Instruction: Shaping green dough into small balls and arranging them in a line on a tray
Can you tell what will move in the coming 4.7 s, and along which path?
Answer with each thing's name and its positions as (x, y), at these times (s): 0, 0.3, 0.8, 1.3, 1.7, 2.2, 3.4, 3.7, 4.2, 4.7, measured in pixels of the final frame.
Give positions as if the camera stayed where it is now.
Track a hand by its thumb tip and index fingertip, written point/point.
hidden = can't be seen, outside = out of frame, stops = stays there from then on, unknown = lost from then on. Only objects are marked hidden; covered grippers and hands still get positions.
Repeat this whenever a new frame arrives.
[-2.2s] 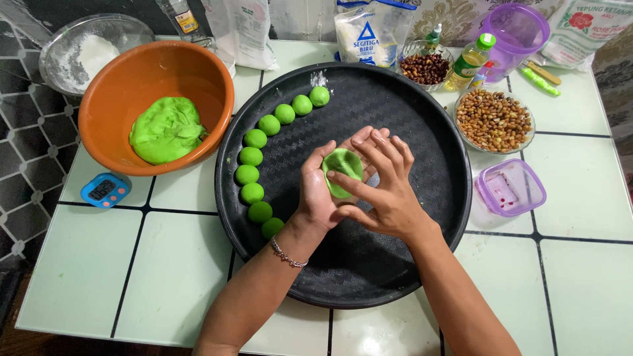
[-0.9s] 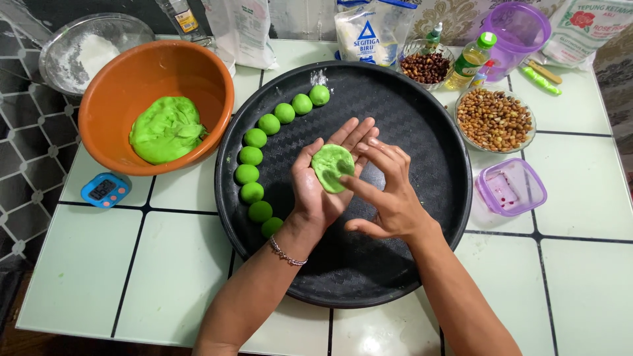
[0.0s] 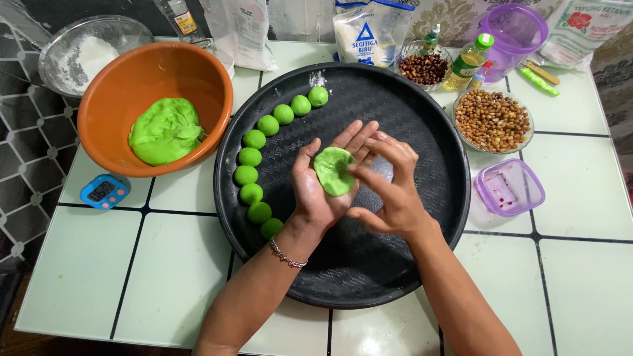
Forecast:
left hand: (318, 143)/(359, 122) (321, 142)/(366, 124) (313, 134)/(370, 127) (313, 133)/(372, 129) (306, 130)/(368, 125) stops

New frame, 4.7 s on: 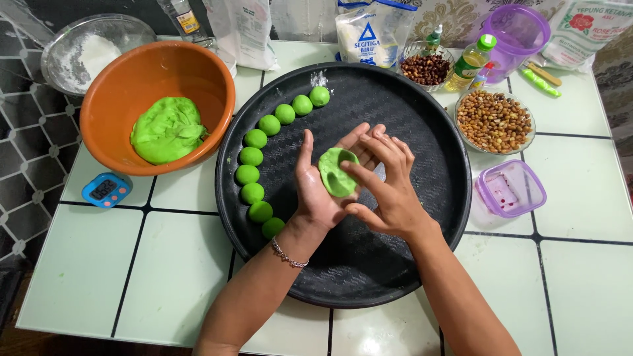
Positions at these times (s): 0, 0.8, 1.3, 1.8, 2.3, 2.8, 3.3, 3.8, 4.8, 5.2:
small piece of green dough: (338, 171) (326, 166) (331, 168) (332, 168) (332, 168) (332, 169) (335, 171) stops
left hand: (306, 130)/(368, 124) (286, 130)/(350, 117) (290, 130)/(358, 118) (292, 130)/(360, 118) (292, 129)/(360, 119) (292, 130)/(358, 119) (297, 130)/(363, 121) stops
right hand: (344, 213)/(341, 163) (336, 224)/(334, 181) (339, 225)/(334, 173) (340, 219)/(337, 176) (343, 217)/(341, 169) (346, 206)/(344, 169) (351, 200)/(349, 159) (347, 203)/(341, 160) (350, 201)/(351, 152) (348, 204)/(345, 159)

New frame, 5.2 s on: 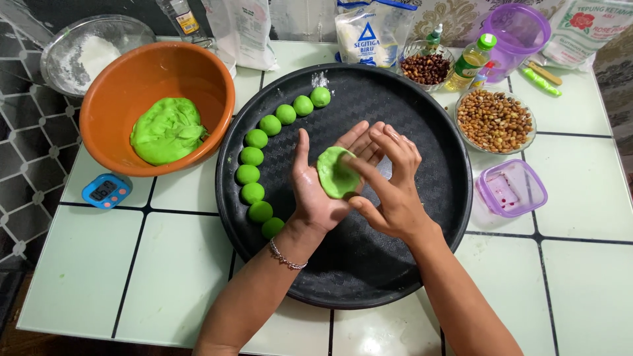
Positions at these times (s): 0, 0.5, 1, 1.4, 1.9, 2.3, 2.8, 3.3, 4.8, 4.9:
small piece of green dough: (337, 172) (338, 171) (335, 168) (334, 170) (333, 170) (333, 168) (327, 167) (328, 167) (331, 163) (331, 160)
right hand: (349, 205)/(346, 159) (343, 215)/(336, 168) (338, 223)/(333, 180) (457, 127)/(465, 103) (473, 128)/(478, 126) (480, 112)/(487, 110) (336, 175)/(341, 171) (354, 185)/(345, 190) (337, 183)/(341, 171) (347, 170)/(353, 154)

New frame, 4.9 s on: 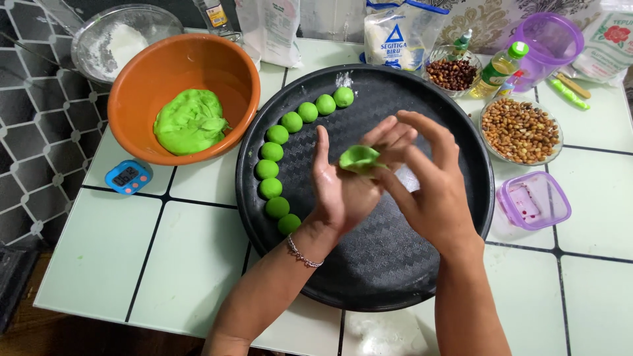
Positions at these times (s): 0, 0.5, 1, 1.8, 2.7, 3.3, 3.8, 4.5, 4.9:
small piece of green dough: (359, 159) (363, 175) (396, 155) (410, 153) (402, 161) (404, 162) (407, 162) (395, 157) (392, 149)
left hand: (320, 126)/(394, 120) (329, 126)/(393, 114) (388, 154)/(400, 132) (405, 169)/(410, 140) (412, 178)/(415, 152) (405, 171)/(407, 148) (404, 171)/(406, 151) (397, 168)/(394, 144) (388, 162)/(382, 138)
right hand: (376, 170)/(384, 154) (372, 193)/(372, 184) (400, 168)/(409, 145) (417, 155)/(441, 121) (417, 160)/(445, 118) (427, 164)/(450, 123) (430, 162)/(446, 127) (420, 168)/(433, 129) (426, 164)/(442, 130)

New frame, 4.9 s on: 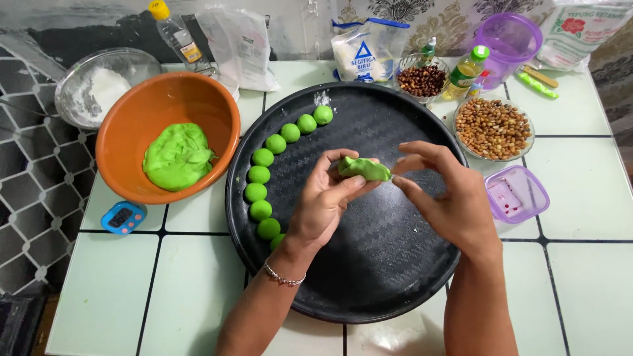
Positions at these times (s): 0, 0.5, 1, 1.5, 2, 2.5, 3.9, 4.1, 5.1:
small piece of green dough: (364, 169) (370, 173) (377, 182) (374, 184) (379, 183) (389, 187) (366, 178) (362, 173) (365, 171)
left hand: (362, 180)/(355, 158) (362, 185)/(360, 161) (375, 194)/(371, 167) (374, 195)/(372, 169) (374, 195)/(378, 166) (382, 196)/(383, 171) (364, 190)/(369, 171) (361, 182)/(362, 172) (362, 181)/(361, 170)
right hand: (395, 181)/(405, 149) (392, 191)/(408, 150) (400, 193)/(417, 151) (403, 195)/(414, 160) (404, 186)/(420, 153) (384, 195)/(400, 154) (389, 185)/(403, 151) (391, 190)/(407, 147) (396, 186)/(409, 145)

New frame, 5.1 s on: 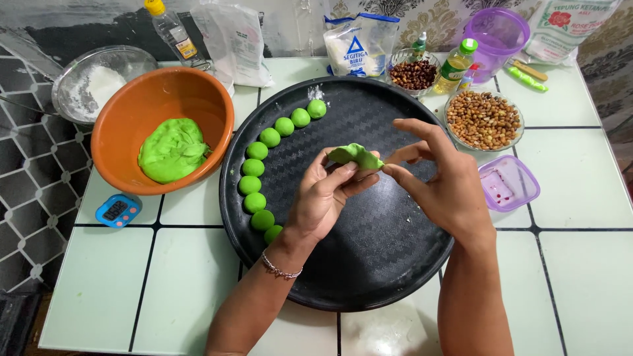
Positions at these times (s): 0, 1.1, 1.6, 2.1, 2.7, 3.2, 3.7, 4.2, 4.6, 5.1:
small piece of green dough: (356, 156) (354, 155) (355, 155) (354, 157) (355, 157) (356, 159) (359, 163) (361, 168) (363, 168) (368, 166)
left hand: (353, 166)/(353, 156) (354, 165)/(352, 156) (354, 166)/(352, 155) (355, 166)/(352, 156) (354, 166)/(355, 157) (359, 170)/(355, 156) (362, 174)/(356, 160) (368, 179)/(363, 162) (369, 181)/(366, 164) (369, 184)/(368, 160)
right hand: (386, 169)/(398, 128) (380, 171)/(399, 148) (388, 171)/(406, 158) (380, 171)/(400, 151) (379, 173)/(404, 138) (384, 169)/(406, 138) (385, 170)/(403, 151) (385, 172)/(402, 158) (386, 169)/(401, 153) (381, 171)/(406, 143)

